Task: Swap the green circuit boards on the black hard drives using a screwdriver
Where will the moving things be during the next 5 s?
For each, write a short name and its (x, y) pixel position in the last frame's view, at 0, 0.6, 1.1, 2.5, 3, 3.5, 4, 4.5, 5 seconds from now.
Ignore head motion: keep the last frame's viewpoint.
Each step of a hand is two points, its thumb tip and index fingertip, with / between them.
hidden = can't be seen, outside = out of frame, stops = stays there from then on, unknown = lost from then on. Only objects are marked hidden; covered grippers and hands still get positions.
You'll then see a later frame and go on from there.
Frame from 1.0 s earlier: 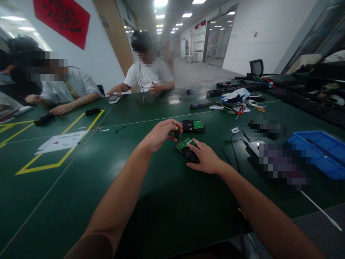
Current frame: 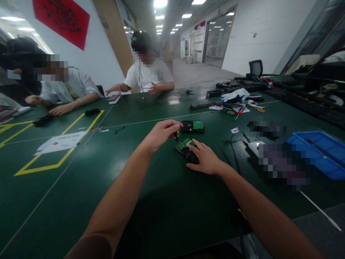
yellow and black screwdriver: (177, 135) (178, 135) (178, 135) (178, 134) (176, 134) (177, 134) (177, 135) (175, 128) (141, 110)
left hand: (180, 126)/(182, 128) (180, 128)/(181, 127) (179, 127)/(181, 128) (180, 128)/(182, 127) (179, 128)/(181, 128) (178, 128)/(181, 128) (181, 130)/(182, 130) (181, 131)/(181, 128) (147, 108)/(149, 106)

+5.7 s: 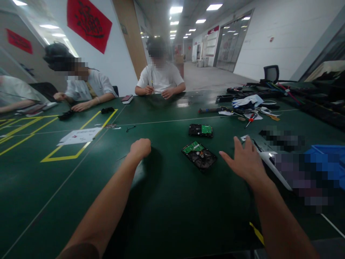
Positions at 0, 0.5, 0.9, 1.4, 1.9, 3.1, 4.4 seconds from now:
yellow and black screwdriver: (128, 155) (132, 160) (132, 160) (129, 164) (128, 165) (193, 148) (156, 158)
left hand: (149, 149)/(148, 149) (150, 149)/(150, 149) (150, 148)/(149, 147) (148, 148)/(149, 145) (149, 149)/(150, 150) (204, 150)/(202, 154) (175, 144)/(172, 146)
right hand: (221, 151)/(236, 138) (262, 163)/(286, 164) (265, 161)/(286, 160) (228, 151)/(232, 141) (210, 150)/(208, 146) (206, 154)/(203, 153) (215, 148)/(215, 147)

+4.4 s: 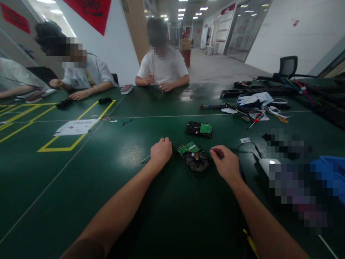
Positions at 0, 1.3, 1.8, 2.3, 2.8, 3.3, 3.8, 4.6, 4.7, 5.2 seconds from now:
yellow and black screwdriver: (149, 157) (176, 155) (177, 181) (173, 164) (171, 164) (174, 171) (153, 178) stops
black hard drive with green circuit board: (194, 157) (195, 157) (196, 162) (198, 162) (194, 161) (195, 165) stops
left hand: (170, 144)/(167, 145) (177, 161)/(179, 143) (178, 184)/(182, 164) (176, 169)/(178, 151) (176, 170)/(179, 150) (182, 179)/(182, 160) (188, 184)/(191, 167) stops
right hand: (211, 152)/(211, 151) (213, 152)/(213, 153) (210, 152)/(211, 152) (215, 152)/(216, 153) (214, 150)/(216, 153) (210, 152)/(211, 153) (205, 155)/(205, 156) (192, 161)/(192, 163) (193, 160)/(192, 162) (208, 154)/(210, 153)

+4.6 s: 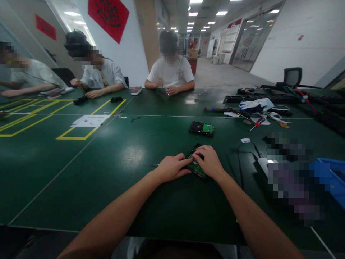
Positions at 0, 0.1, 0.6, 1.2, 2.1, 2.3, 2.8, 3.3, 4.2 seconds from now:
yellow and black screwdriver: (157, 165) (158, 165) (158, 165) (161, 168) (163, 164) (163, 162) (163, 161) (166, 156) (175, 149)
black hard drive with green circuit board: (198, 162) (198, 162) (199, 161) (197, 154) (195, 151) (195, 151) (194, 148) (193, 147) (191, 145)
left hand: (190, 172)/(192, 160) (189, 172)/(192, 160) (189, 172)/(192, 159) (192, 170)/(190, 157) (192, 168)/(190, 158) (189, 166)/(188, 156) (189, 164)/(187, 156) (181, 159)/(183, 154) (180, 153)/(176, 148)
right hand: (195, 154)/(194, 156) (196, 153)/(194, 155) (209, 149)/(211, 149) (206, 148)/(206, 145) (205, 150)/(205, 149) (207, 150)/(205, 150) (207, 147)/(205, 147) (203, 149)/(205, 144) (197, 146)/(201, 141)

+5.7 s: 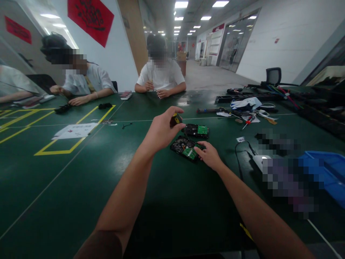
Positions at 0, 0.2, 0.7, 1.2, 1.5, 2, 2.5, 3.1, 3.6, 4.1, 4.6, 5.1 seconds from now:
yellow and black screwdriver: (177, 121) (177, 130) (177, 133) stops
left hand: (183, 126)/(183, 114) (183, 134)/(183, 127) (182, 137)/(183, 129) (182, 137)/(184, 130) (182, 138)/(184, 130) (182, 138)/(184, 130) (183, 138)/(184, 130) (183, 138)/(184, 130) (183, 138)/(184, 130) (182, 137)/(184, 129) (182, 136)/(185, 125) (182, 136)/(186, 123)

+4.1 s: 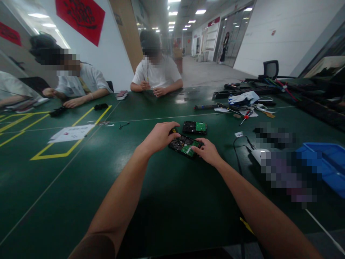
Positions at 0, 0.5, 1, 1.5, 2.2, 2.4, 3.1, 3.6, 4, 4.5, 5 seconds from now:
yellow and black screwdriver: (174, 131) (174, 131) (175, 132) (178, 132) (182, 132) (180, 134) (178, 133) stops
left hand: (179, 135)/(181, 127) (179, 134)/(182, 122) (178, 134)/(182, 120) (184, 133)/(188, 124) (186, 127)/(185, 125) (185, 127)/(187, 127) (182, 123)/(183, 127) (182, 125)/(185, 126) (183, 126)/(182, 127) (180, 125)/(182, 127) (179, 125)/(181, 124)

